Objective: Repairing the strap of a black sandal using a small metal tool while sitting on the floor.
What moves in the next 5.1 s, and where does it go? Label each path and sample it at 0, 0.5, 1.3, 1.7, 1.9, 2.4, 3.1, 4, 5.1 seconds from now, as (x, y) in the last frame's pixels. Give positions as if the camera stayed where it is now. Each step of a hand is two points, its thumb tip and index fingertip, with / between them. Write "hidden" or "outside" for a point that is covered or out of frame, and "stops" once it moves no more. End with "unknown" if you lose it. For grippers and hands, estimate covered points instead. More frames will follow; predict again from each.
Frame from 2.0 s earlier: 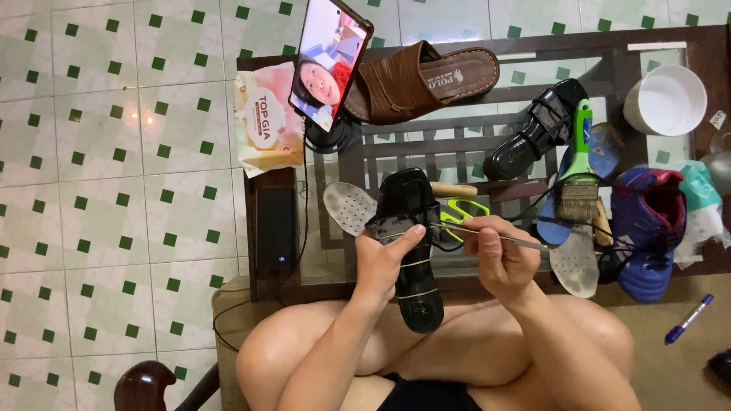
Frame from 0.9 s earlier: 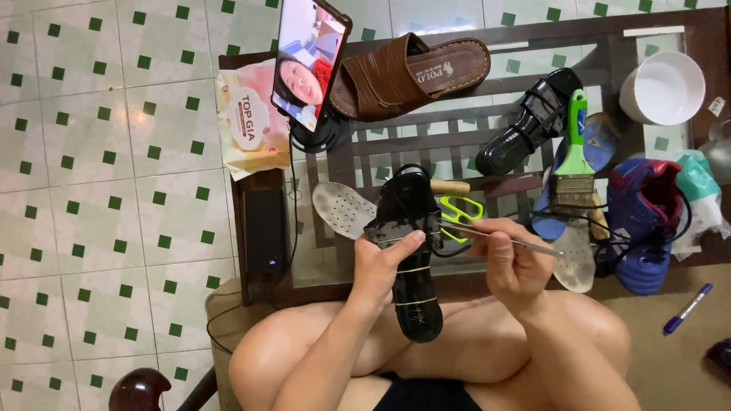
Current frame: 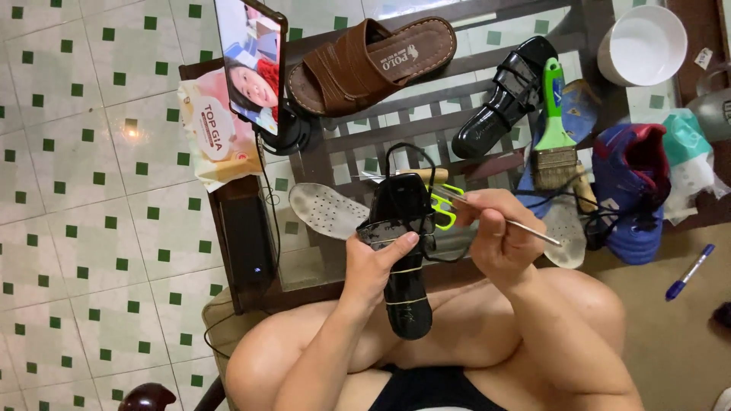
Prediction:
metal tweezers: (499, 217) (525, 197) (473, 222) (522, 192) (548, 172) (476, 215) (451, 218) (586, 147) (454, 217)
black shoelace: (432, 183) (425, 153) (420, 182) (460, 112) (486, 84) (411, 198) (406, 199) (494, 102) (424, 129)
left hand: (421, 239)/(400, 225) (415, 233)/(397, 226) (419, 237)/(399, 224) (424, 243)/(407, 232) (416, 248)/(408, 241) (404, 230)/(385, 219) (405, 232)/(385, 217) (414, 252)/(406, 243) (405, 232)/(383, 217)
right hand: (492, 210)/(465, 195) (522, 191)/(496, 178) (468, 218)/(447, 216) (517, 187)/(495, 165) (547, 159)/(533, 145) (478, 208)/(455, 211) (453, 211)/(432, 216) (571, 135)/(565, 132) (452, 212)/(431, 212)

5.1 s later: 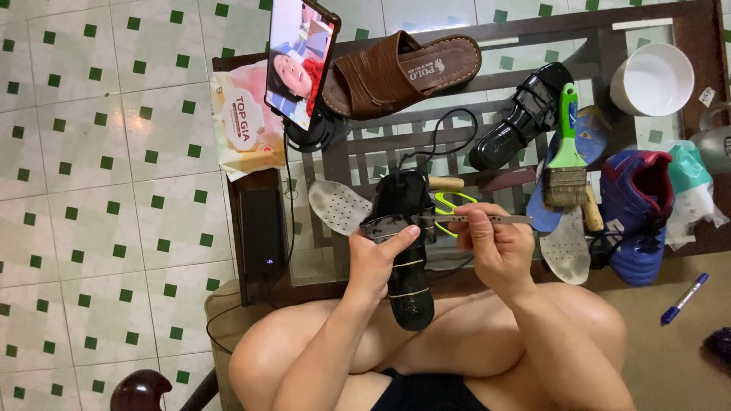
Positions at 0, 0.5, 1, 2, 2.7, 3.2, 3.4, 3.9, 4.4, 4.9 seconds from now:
metal tweezers: (475, 218) (621, 177) (542, 181) (566, 182) hidden hidden hidden (439, 219) (459, 192) (457, 200)
black shoelace: (451, 131) (552, 98) (472, 123) (482, 117) (471, 112) stops
left hand: (422, 232)/(399, 216) (423, 243)/(415, 230) (419, 229)/(401, 221) (426, 239)/(419, 233) (423, 233)/(413, 221) (414, 230)/(404, 215) (417, 230)/(405, 212) (429, 238)/(414, 231) (424, 226)/(408, 222) (410, 222)/(392, 214)
right hand: (475, 212)/(452, 213) (631, 189)/(626, 163) (542, 174)/(518, 168) (570, 178)/(553, 170) (488, 205)/(501, 183) (435, 229)/(442, 202) (435, 232)/(433, 204) (426, 221)/(433, 218) (440, 202)/(442, 198) (429, 246)/(425, 243)

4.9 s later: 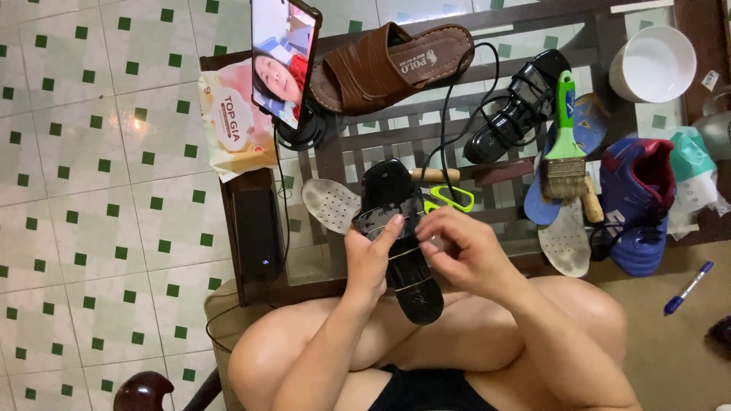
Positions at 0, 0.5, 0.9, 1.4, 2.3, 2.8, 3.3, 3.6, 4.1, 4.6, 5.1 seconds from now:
left hand: (405, 220)/(387, 212) (418, 234)/(388, 212) (414, 229)/(383, 212) (416, 231)/(390, 213) (415, 233)/(392, 211) (411, 225)/(396, 217) (402, 217)/(375, 204) (405, 220)/(365, 207) (406, 221)/(387, 221) (404, 222)/(385, 226) (389, 222)/(373, 211)
right hand: (423, 245)/(419, 241) (430, 247)/(431, 258) (442, 225)/(452, 227) (420, 225)/(420, 210) (418, 234)/(405, 217) (421, 225)/(420, 231) (408, 231)/(416, 221) (407, 229)/(417, 219) (419, 219)/(420, 220) (425, 224)/(428, 227) (439, 230)/(428, 222)

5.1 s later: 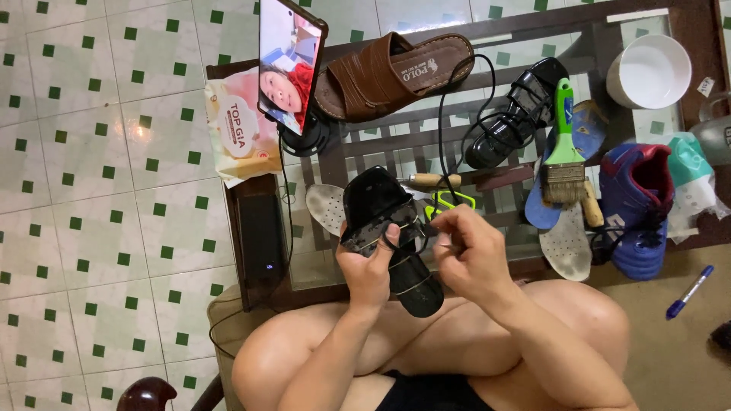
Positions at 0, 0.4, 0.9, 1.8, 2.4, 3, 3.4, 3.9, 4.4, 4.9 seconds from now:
metal tweezers: hidden hidden hidden hidden (412, 234) (426, 246) (421, 245) (440, 218) (434, 224) (434, 221)
left hand: (393, 227)/(376, 216) (399, 229)/(381, 216) (402, 231)/(383, 218) (413, 235)/(389, 229) (397, 226)/(371, 213) (407, 231)/(383, 216) (414, 239)/(384, 221) (416, 235)/(351, 209) (401, 227)/(401, 230) (417, 247)/(388, 247)
right hand: (442, 235)/(431, 226) (422, 231)/(420, 220) (420, 240)/(422, 237) (410, 239)/(419, 241) (411, 245)/(418, 249) (412, 249)/(417, 254) (429, 240)/(430, 236) (420, 226)/(419, 228) (411, 233)/(412, 230) (413, 235)/(413, 234)

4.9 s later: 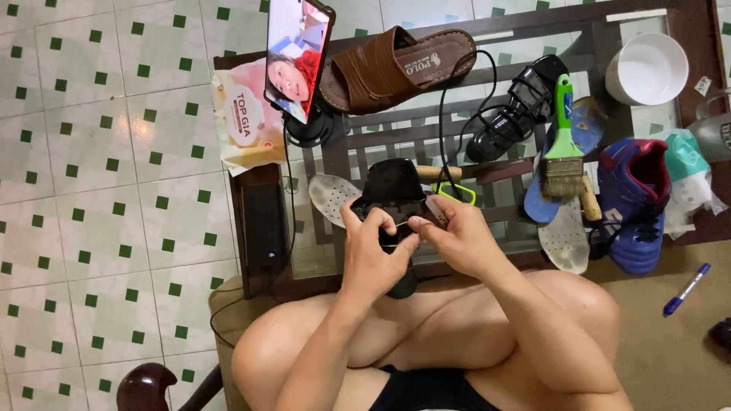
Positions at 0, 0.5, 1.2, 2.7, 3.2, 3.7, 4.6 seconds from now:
metal tweezers: (436, 211) (441, 208) (489, 218) (434, 251) (465, 241) (462, 219) (459, 215)
left hand: (420, 237)/(391, 236) (413, 232)/(386, 241) (411, 232)/(384, 238) (403, 225)/(383, 233) stops
right hand: (416, 224)/(415, 224) (414, 227)/(415, 219) (509, 220)/(465, 220) (433, 258)/(414, 249) (458, 241)/(440, 233) (457, 210)/(436, 222) (463, 203)/(439, 215)

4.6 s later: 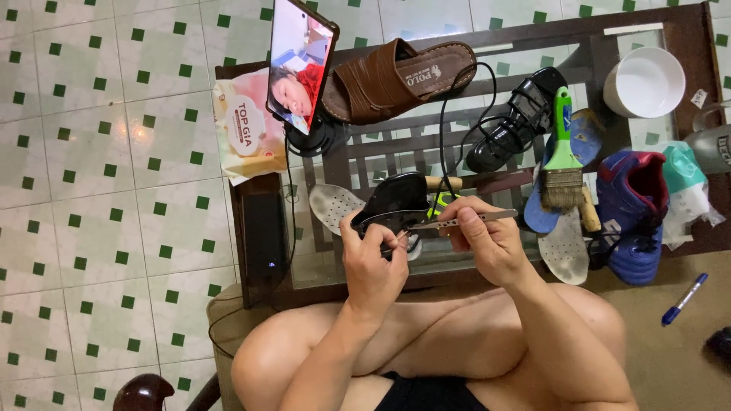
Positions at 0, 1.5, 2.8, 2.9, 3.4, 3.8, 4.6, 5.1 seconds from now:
metal tweezers: (460, 221) (456, 238) (467, 224) (468, 225) (475, 227) (482, 232) (443, 252) (466, 243)
right hand: (465, 209)/(441, 221) (451, 227)/(431, 235) (485, 212)/(450, 217) (482, 212)/(447, 219) (479, 217)/(450, 223) (501, 222)/(463, 224) (447, 256)/(422, 239) (480, 238)/(444, 229)

